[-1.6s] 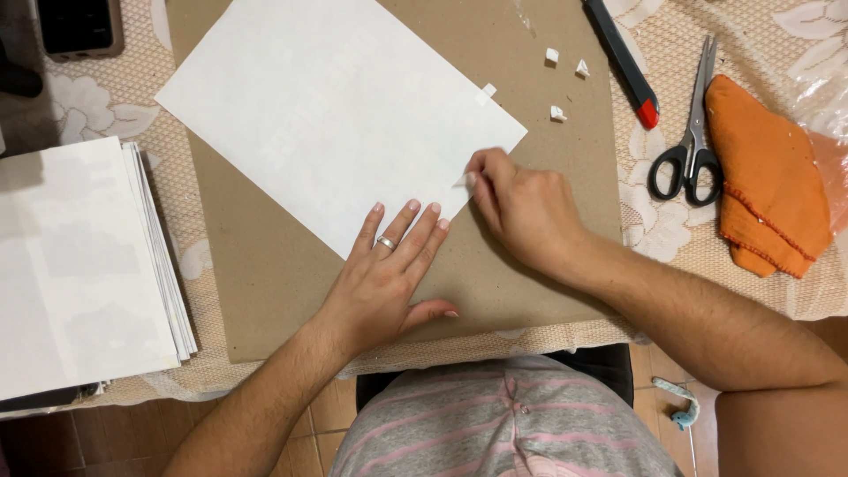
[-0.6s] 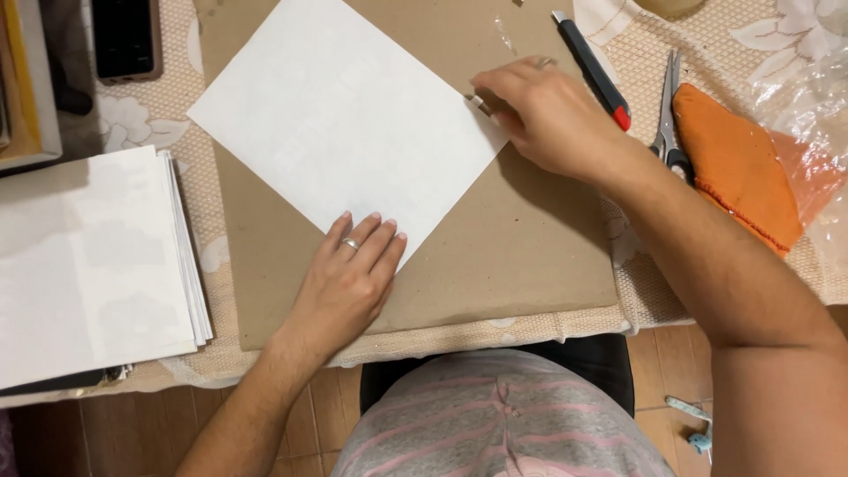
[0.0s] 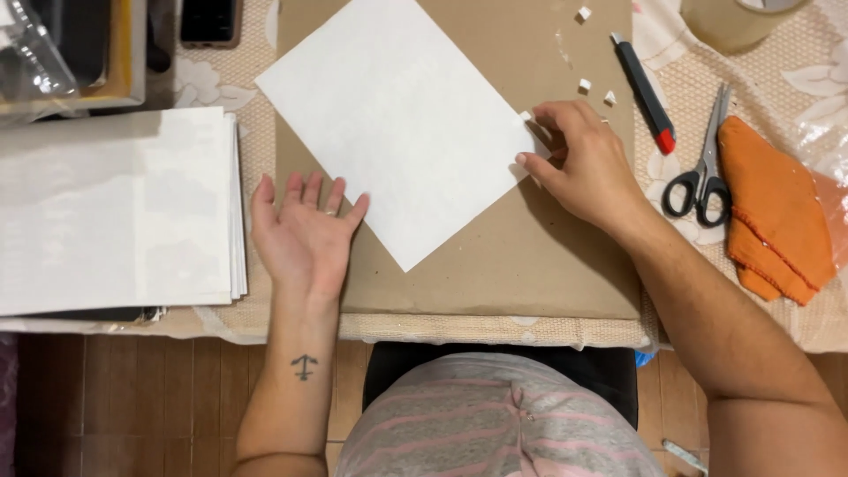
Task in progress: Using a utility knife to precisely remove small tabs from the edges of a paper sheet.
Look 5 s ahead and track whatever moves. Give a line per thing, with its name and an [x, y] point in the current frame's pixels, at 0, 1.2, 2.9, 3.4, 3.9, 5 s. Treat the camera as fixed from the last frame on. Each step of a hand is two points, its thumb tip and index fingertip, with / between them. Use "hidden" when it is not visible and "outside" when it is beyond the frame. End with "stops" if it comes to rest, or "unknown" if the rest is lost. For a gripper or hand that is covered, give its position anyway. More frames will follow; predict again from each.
white sheet with One Piece print on one side: [401, 119] [379, 142] [377, 140] [382, 145] [386, 131] [401, 117]
small white tape tab: [525, 118] [525, 118] [488, 158] [492, 162] [500, 153] [491, 201]
left hand: [262, 182]/[296, 175] [470, 233]/[465, 184] [320, 405]/[331, 386] unknown
right hand: [523, 163]/[538, 117] [514, 184]/[520, 131] [494, 166]/[498, 161] [501, 158]/[505, 154] [508, 153]/[516, 150] [497, 204]/[494, 197]

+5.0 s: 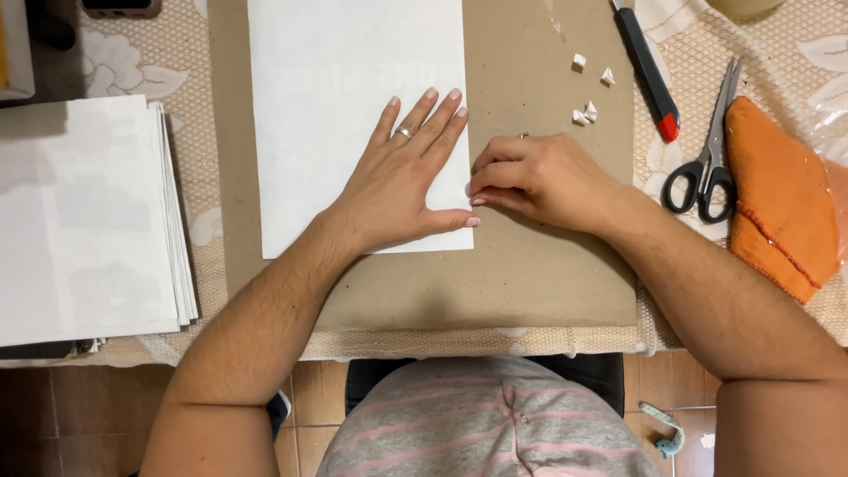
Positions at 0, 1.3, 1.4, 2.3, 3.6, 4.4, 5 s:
small white tape tab: [470, 192] [464, 179] [463, 179] [457, 175] [463, 169] hidden hidden
left hand: [478, 219]/[466, 111] [480, 223]/[467, 110] [480, 222]/[467, 110] [480, 221]/[468, 109] [476, 222]/[467, 109] [481, 224]/[467, 119] [483, 225]/[480, 157]
right hand: [476, 200]/[473, 192] [461, 181]/[474, 175] [461, 180]/[474, 174] [457, 173]/[471, 171] [473, 153]/[479, 150] [528, 101]/[532, 69] [345, 13]/outside

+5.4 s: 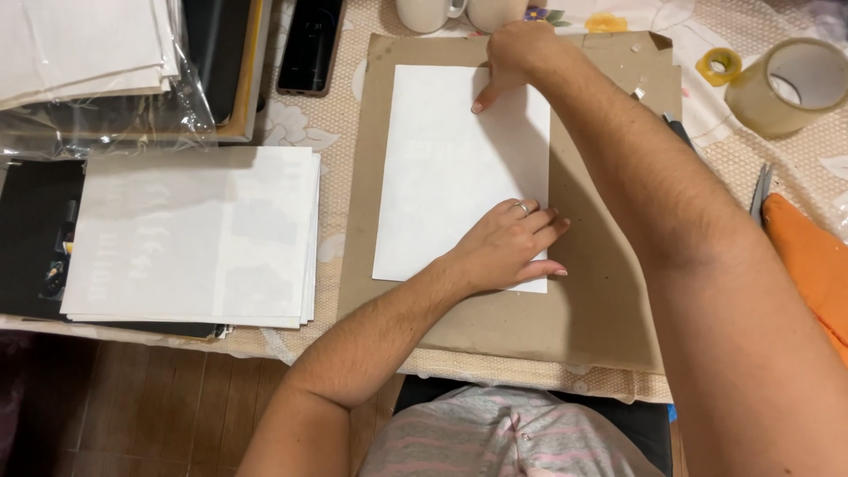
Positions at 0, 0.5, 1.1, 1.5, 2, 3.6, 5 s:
white sheet with One Piece print on one side: [465, 172] [467, 174] [486, 235] [504, 317] [792, 90] hidden hidden
left hand: [563, 273]/[563, 222] [565, 277]/[565, 223] [466, 378]/[464, 309] [388, 408]/[437, 384] outside outside unknown
right hand: [473, 116]/[509, 79] [469, 127]/[489, 63] [514, 217]/[509, 144] [566, 299]/[537, 241] outside/[841, 173] outside outside/[844, 104]

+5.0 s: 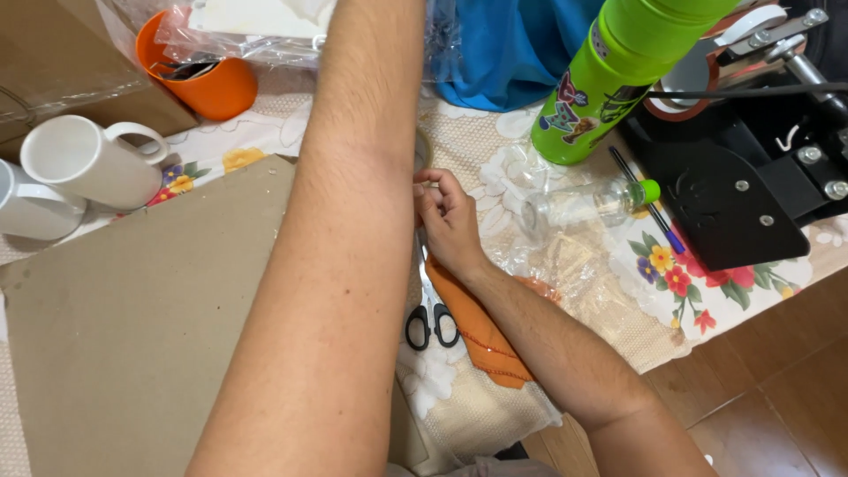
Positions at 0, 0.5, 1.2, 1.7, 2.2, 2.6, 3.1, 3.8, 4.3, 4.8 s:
white sheet with faint gray print: outside outside outside outside outside [49, 388] [94, 379] [199, 356] [205, 345] [197, 358]
black and red utility knife: [358, 262] [358, 262] [358, 262] [358, 262] [358, 262] [358, 262] [358, 262] [363, 265] [319, 273] [279, 360]
right hand: [419, 187]/[414, 180] [436, 189]/[430, 181] outside outside [188, 411]/[203, 407] [230, 371]/[255, 315] [238, 388]/[245, 337] [355, 290]/[360, 261] [322, 294]/[309, 281] [267, 383]/[260, 357]

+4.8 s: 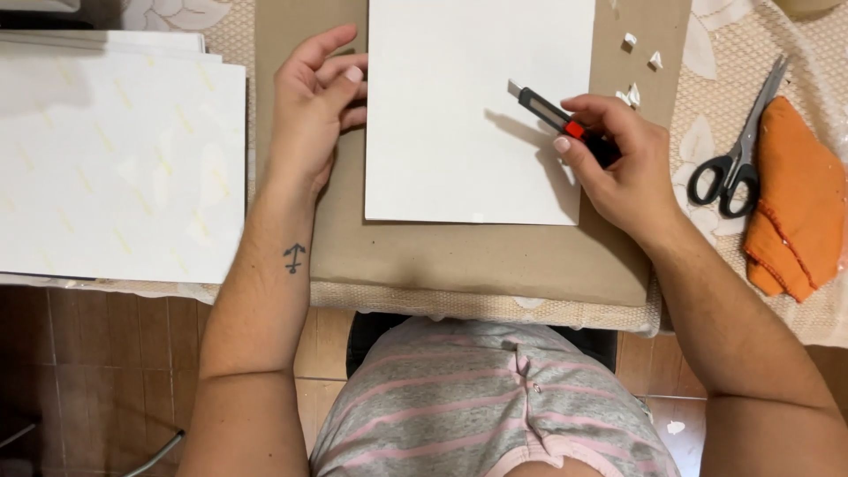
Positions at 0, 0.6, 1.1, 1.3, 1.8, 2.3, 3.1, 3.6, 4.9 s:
black and red utility knife: [563, 123] [571, 152] [557, 190] stops
left hand: [357, 73]/[353, 32] [377, 68]/[357, 35] [446, 212]/[494, 108] stops
right hand: [560, 138]/[566, 105] [561, 168]/[564, 138] [550, 204]/[545, 181] stops

